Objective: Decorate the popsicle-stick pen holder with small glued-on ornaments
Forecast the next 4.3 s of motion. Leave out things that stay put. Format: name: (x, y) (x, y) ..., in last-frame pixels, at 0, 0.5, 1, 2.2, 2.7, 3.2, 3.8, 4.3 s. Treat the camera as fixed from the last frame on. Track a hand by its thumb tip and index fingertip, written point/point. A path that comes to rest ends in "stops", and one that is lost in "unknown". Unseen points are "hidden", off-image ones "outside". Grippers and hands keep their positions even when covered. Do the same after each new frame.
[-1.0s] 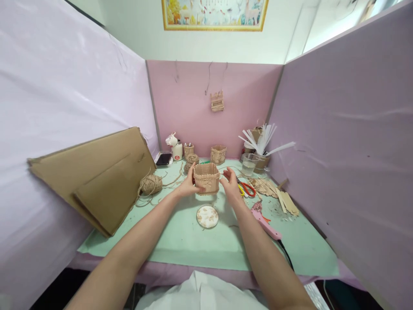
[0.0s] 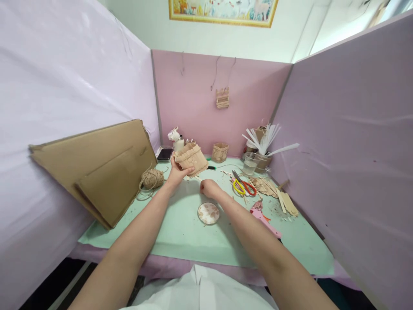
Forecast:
square popsicle-stick pen holder: (191, 159) (186, 158) hidden (210, 178) stops
right hand: (198, 185)/(199, 183) (285, 133)/(284, 132) (273, 168)/(272, 166) (227, 186)/(229, 191) (222, 193)/(222, 196) (210, 199)/(210, 200) (214, 197)/(213, 199) (234, 188)/(231, 193)

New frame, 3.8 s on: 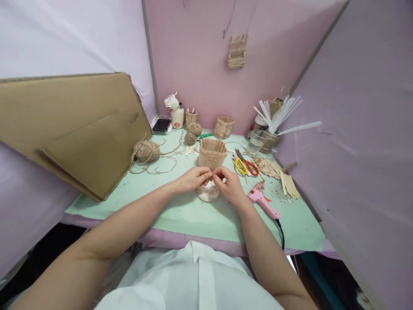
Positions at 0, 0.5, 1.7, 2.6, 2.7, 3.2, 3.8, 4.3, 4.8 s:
left hand: (214, 174)/(207, 182) (204, 164)/(202, 167) (207, 174)/(204, 178) (211, 175)/(209, 177) (211, 176)/(210, 178) (213, 176)/(211, 168) (208, 167)/(204, 166) stops
right hand: (214, 175)/(213, 178) (237, 167)/(233, 173) (214, 185)/(212, 188) (215, 174)/(212, 171) (213, 177)/(209, 173) (215, 172)/(211, 174) (210, 181)/(207, 181) (203, 188)/(200, 192) (207, 193)/(204, 196)

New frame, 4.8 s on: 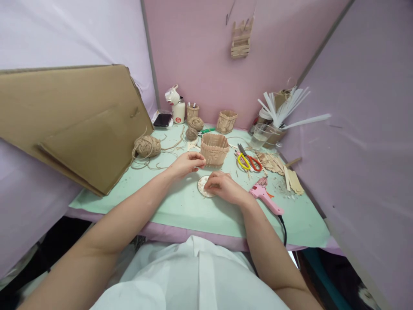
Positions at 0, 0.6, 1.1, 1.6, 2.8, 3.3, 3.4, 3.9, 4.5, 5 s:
tiny pale petal ornament: (205, 162) (208, 169) (209, 174) (209, 166) (206, 163) (210, 169) (211, 170) stops
left hand: (207, 163)/(204, 161) (211, 168)/(208, 167) (211, 175)/(211, 171) (212, 167)/(208, 164) (209, 166)/(206, 163) (213, 171)/(210, 169) (214, 171)/(211, 169) (219, 171)/(213, 169) (218, 170)/(212, 166) (216, 171)/(210, 163)
right hand: (208, 189)/(205, 191) (217, 173)/(214, 174) (215, 173)/(212, 175) (219, 170)/(217, 169) (218, 180)/(214, 183) (216, 170)/(213, 171) (216, 169)/(214, 170) stops

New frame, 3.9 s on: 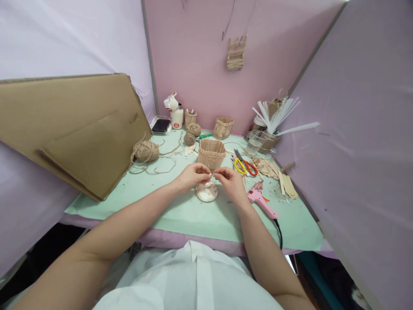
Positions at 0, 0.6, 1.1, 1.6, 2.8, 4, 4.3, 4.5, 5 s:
right hand: (215, 174)/(213, 174) (214, 174)/(213, 174) (214, 174)/(212, 173) (216, 173)/(214, 176) (216, 172)/(214, 176) (215, 174)/(214, 177) (214, 174)/(214, 176) (215, 172)/(215, 176) (232, 185)/(229, 189)

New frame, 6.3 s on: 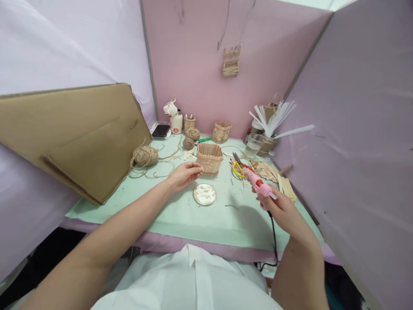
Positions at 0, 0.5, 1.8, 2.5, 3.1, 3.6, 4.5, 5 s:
pink hot glue gun: (259, 185) (229, 183) (229, 182) (229, 182) (232, 184) (264, 198) (266, 203) (266, 203)
right hand: (258, 192)/(253, 190) (233, 185)/(224, 191) (233, 185)/(226, 193) (232, 185)/(226, 194) (236, 188)/(230, 194) (264, 199)/(269, 193) (228, 186)/(226, 188) (211, 172)/(212, 172)

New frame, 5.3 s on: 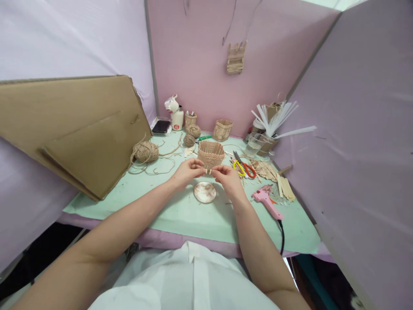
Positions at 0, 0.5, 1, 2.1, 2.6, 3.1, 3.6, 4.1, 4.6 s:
left hand: (208, 171)/(204, 165) (207, 172)/(204, 166) (207, 172)/(204, 166) (212, 172)/(208, 174) stops

